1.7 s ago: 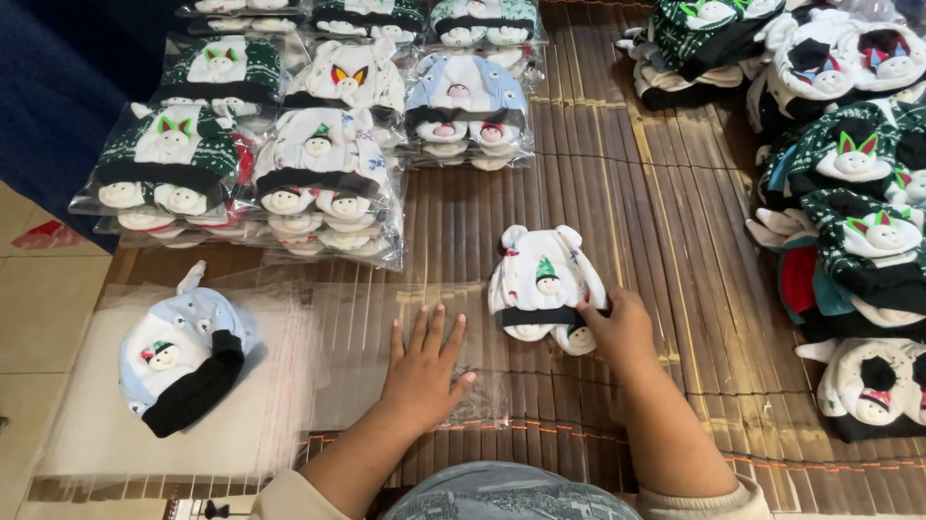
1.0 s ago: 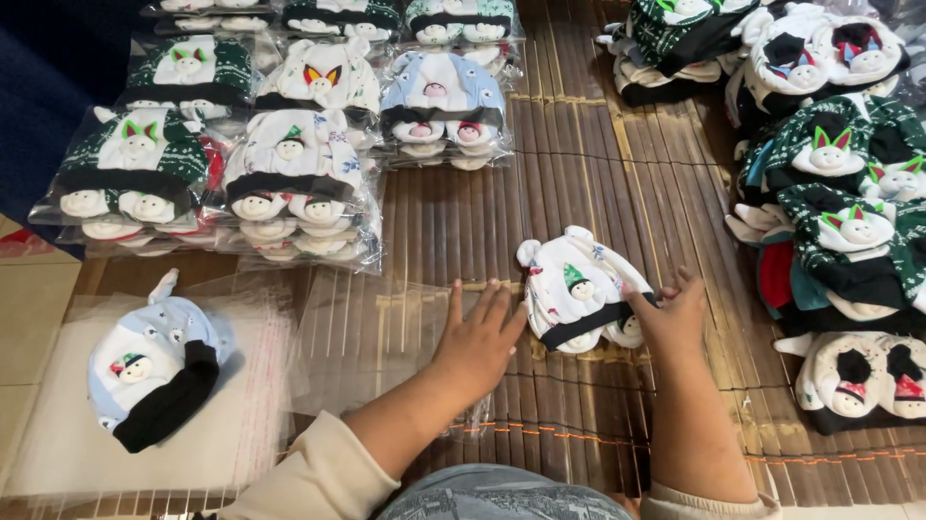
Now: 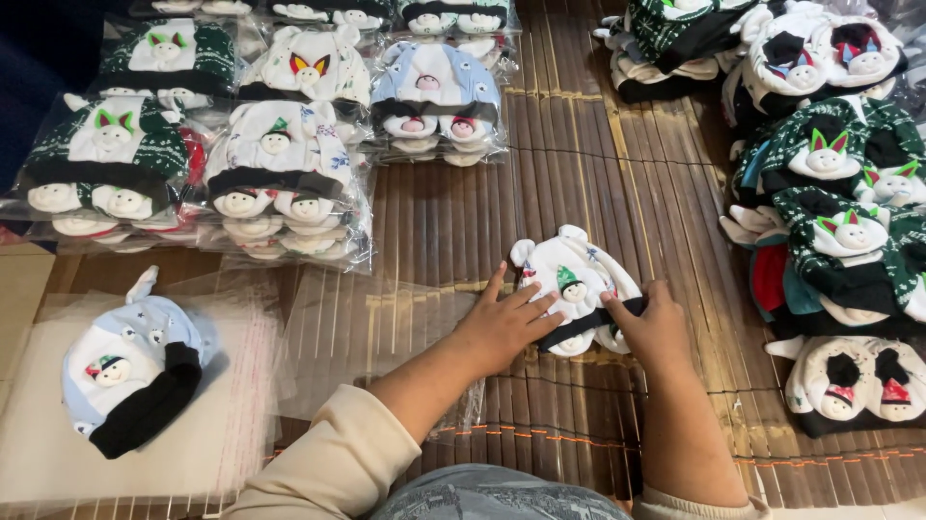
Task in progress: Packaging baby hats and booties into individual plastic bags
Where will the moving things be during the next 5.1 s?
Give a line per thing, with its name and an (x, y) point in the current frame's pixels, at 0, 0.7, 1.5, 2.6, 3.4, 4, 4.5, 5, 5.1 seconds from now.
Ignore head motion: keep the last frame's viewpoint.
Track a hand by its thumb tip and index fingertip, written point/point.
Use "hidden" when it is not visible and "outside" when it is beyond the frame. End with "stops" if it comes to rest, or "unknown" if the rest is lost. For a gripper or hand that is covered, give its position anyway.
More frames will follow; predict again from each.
white floral hat with booties tucked in: (577, 290) (547, 283) (540, 289) (614, 269) (626, 267) (527, 332) (538, 322) (533, 306) (524, 310)
clear plastic bag: (380, 350) (380, 350) (380, 350) (471, 254) (452, 232) (453, 243) (451, 236) stops
left hand: (525, 331)/(559, 313) (553, 330)/(566, 310) (531, 332)/(529, 303) (534, 335)/(525, 284) (471, 302)/(477, 283) (468, 301)/(471, 271) (475, 315)/(482, 266) (473, 310)/(477, 278) (473, 302)/(478, 281)
right hand: (606, 302)/(638, 295) (580, 314)/(587, 282) (545, 344)/(547, 307) (624, 308)/(641, 284) (638, 303)/(654, 282) (555, 366)/(555, 332) (567, 351)/(568, 322) (542, 333)/(560, 315) (531, 339)/(552, 333)

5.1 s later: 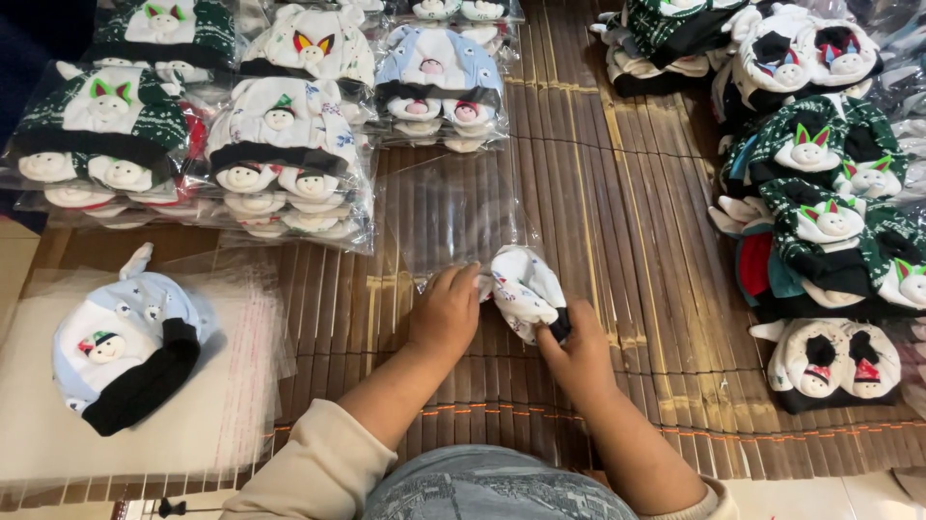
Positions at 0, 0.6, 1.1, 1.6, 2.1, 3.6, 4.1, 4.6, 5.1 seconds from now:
white floral hat with booties tucked in: (528, 293) (535, 294) (536, 269) (519, 267) (526, 273) (486, 235) (488, 238) (496, 238) (498, 262)
clear plastic bag: (460, 220) (480, 242) (512, 247) (508, 251) (512, 257) (494, 252) (498, 259) (503, 263) (502, 292)
left hand: (476, 286)/(481, 264) (519, 296)/(519, 254) (562, 330)/(582, 292) (562, 328)/(582, 294) (569, 346)/(590, 313) (562, 341)/(579, 314) (480, 317)/(475, 278) (460, 302)/(433, 263) (469, 274)/(458, 236)
right hand: (535, 322)/(555, 316) (540, 329)/(564, 298) (546, 325)/(572, 298) (538, 322)/(548, 278) (543, 371)/(549, 328) (483, 318)/(468, 287) (569, 383)/(550, 370) (574, 281)/(579, 282) (552, 275)/(561, 257)

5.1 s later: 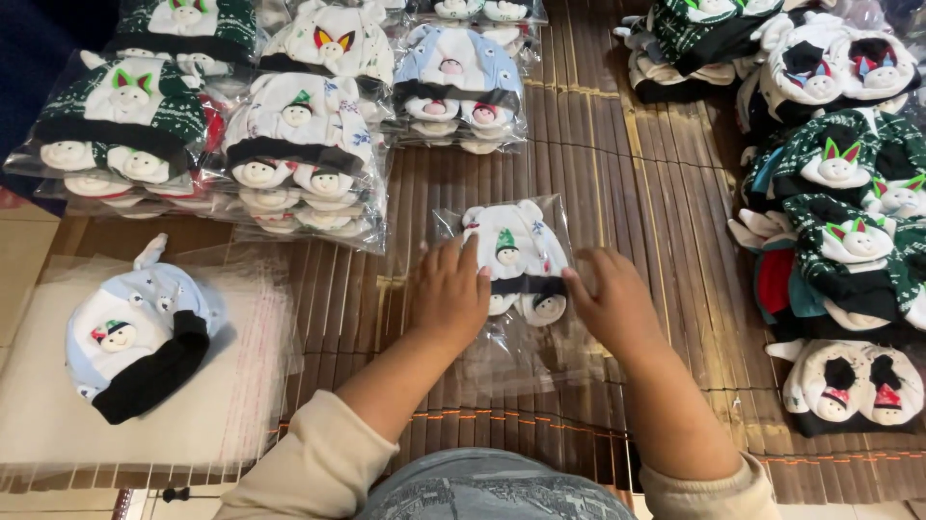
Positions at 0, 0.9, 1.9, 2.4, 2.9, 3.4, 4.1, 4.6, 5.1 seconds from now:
clear plastic bag: (517, 293) (507, 294) (505, 304) (513, 305) (513, 302) (512, 303) (511, 298) (512, 285) (516, 274)
left hand: (484, 273)/(475, 235) (508, 269)/(505, 222) (455, 274)/(443, 248) (445, 326)/(434, 331) (442, 326)/(436, 328) (442, 335)/(444, 329) (441, 315)/(447, 314) (439, 305)/(448, 305) (446, 304)/(449, 303)
right hand: (568, 278)/(578, 261) (513, 268)/(516, 225) (578, 281)/(593, 259) (585, 340)/(587, 327) (585, 344)/(585, 341) (576, 347)/(576, 346) (585, 332)/(583, 330) (589, 322)/(588, 320) (599, 325)/(600, 321)

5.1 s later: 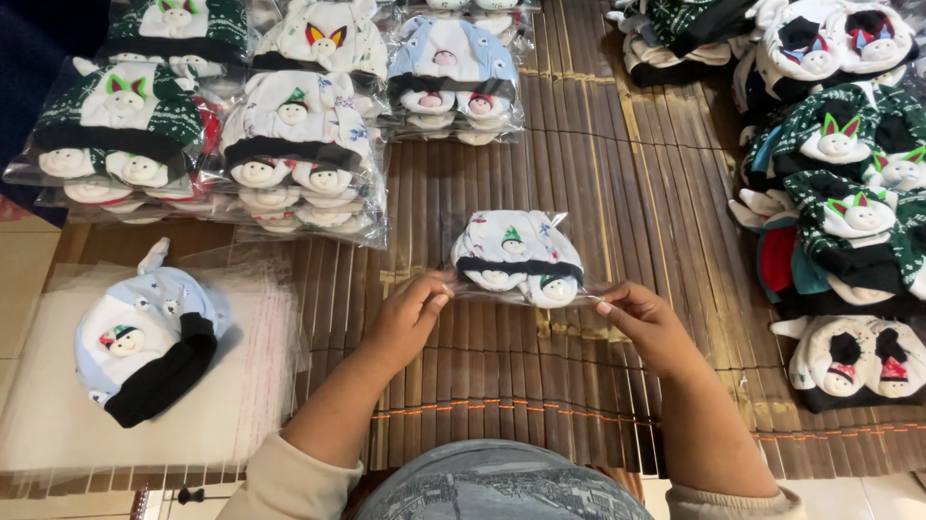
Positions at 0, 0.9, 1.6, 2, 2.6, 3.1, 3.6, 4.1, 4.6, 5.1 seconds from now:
white floral hat with booties tucked in: (517, 256) (512, 264) (518, 265) (517, 266) (511, 277) (515, 274) (516, 272) (516, 273) (515, 275) (504, 281)
clear plastic bag: (515, 263) (511, 269) (518, 268) (517, 268) (511, 280) (514, 275) (515, 274) (514, 275) (514, 277) (503, 282)
left hand: (446, 296)/(449, 295) (448, 319)/(447, 313) (453, 307)/(446, 306) (450, 302)/(444, 300) (449, 300)/(445, 280) (511, 269)/(516, 221) (513, 270)/(514, 224) (513, 270)/(514, 225) (508, 264)/(493, 210) (425, 230)/(432, 208)
right hand: (601, 310)/(602, 307) (578, 319)/(583, 320) (586, 329)/(592, 328) (583, 328)/(589, 326) (585, 324)/(597, 311) (519, 265)/(522, 225) (519, 266)/(521, 227) (519, 265)/(521, 229) (520, 258)/(522, 227) (505, 295)/(516, 238)

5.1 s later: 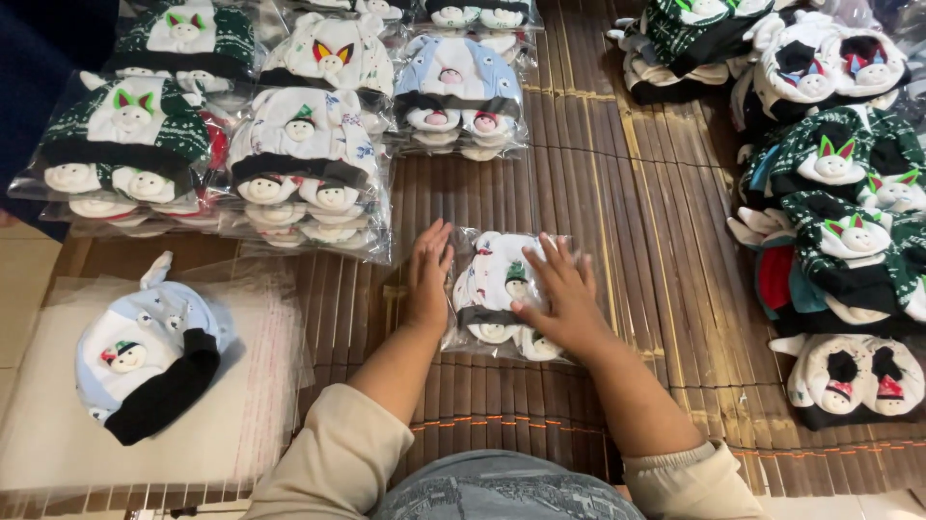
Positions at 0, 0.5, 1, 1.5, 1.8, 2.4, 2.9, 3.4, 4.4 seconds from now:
white floral hat with booties tucked in: (509, 293) (510, 290) (512, 303) (509, 228) (514, 68) (464, 59) (454, 56) stops
clear plastic bag: (508, 295) (510, 290) (511, 304) (508, 228) (512, 69) (464, 60) (454, 58) stops
white hat with red-capped snowman: (855, 389) (855, 389) (855, 389) (855, 389) (855, 389) (855, 389) (855, 389) (858, 393) (829, 383)
white bootie with red-capped face: (835, 374) (835, 374) (835, 374) (835, 374) (835, 374) (835, 374) (835, 374) (840, 377) (799, 357)
left hand: (431, 242)/(438, 220) (437, 301)/(444, 336) (474, 295)/(466, 285) (471, 222)/(467, 198) (456, 59)/(451, 36) (439, 48)/(431, 10) (524, 255)/(522, 220) (503, 272)/(502, 239) (504, 276)/(502, 245)
right hand: (510, 308)/(521, 251) (497, 356)/(499, 294) (501, 381)/(497, 324) (546, 351)/(555, 306) (547, 353)/(563, 306) (545, 354)/(563, 308) (647, 337)/(652, 299) (902, 381)/outside (857, 369)/(900, 374)

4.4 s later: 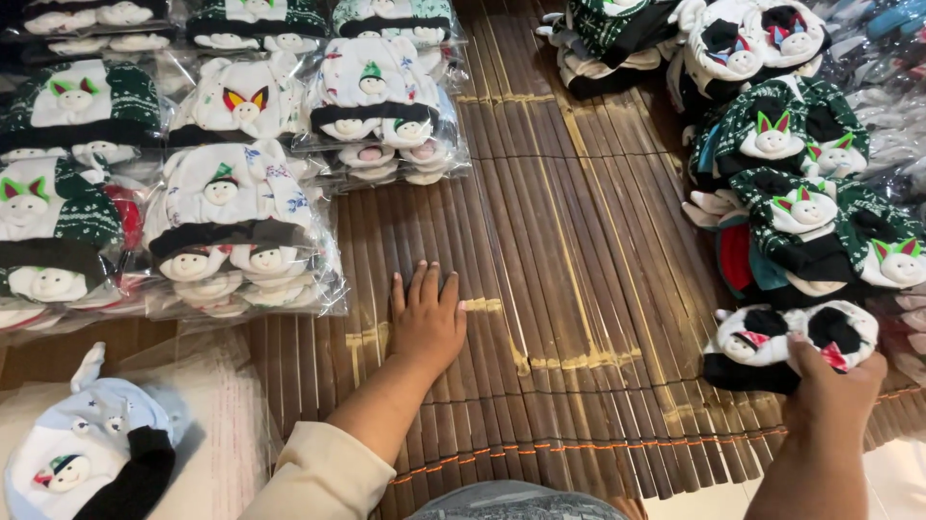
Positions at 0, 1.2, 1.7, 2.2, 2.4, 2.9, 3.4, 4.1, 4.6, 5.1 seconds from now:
white hat with red-capped snowman: (786, 355) (495, 315) (481, 311) (481, 311) (481, 311) (484, 306) (483, 306) (501, 233) (498, 284) (497, 285)
white bootie with red-capped face: (754, 334) (466, 313) (462, 314) (402, 313) (377, 296) (386, 325) stops
white bootie with red-capped face: (841, 334) (528, 311) (525, 314) (557, 288) (601, 276) (594, 298) (594, 298) (594, 298) (597, 285) (612, 302)
left hand: (460, 306)/(451, 275) (454, 319)/(441, 283) (453, 329)/(455, 298) (416, 318)/(416, 295) (386, 331)/(383, 304) (459, 352)/(456, 327) (455, 330)/(462, 316) (451, 238)/(456, 223) (484, 317)/(499, 292) (502, 294)/(506, 270)
right hand: (807, 339)/(846, 337) (518, 339)/(524, 301) (518, 353)/(523, 308) (571, 315)/(570, 300) (599, 308)/(606, 286) (526, 350)/(525, 321) (538, 340)/(526, 316) (572, 238)/(551, 226) (571, 331)/(567, 287) (630, 313)/(618, 289)

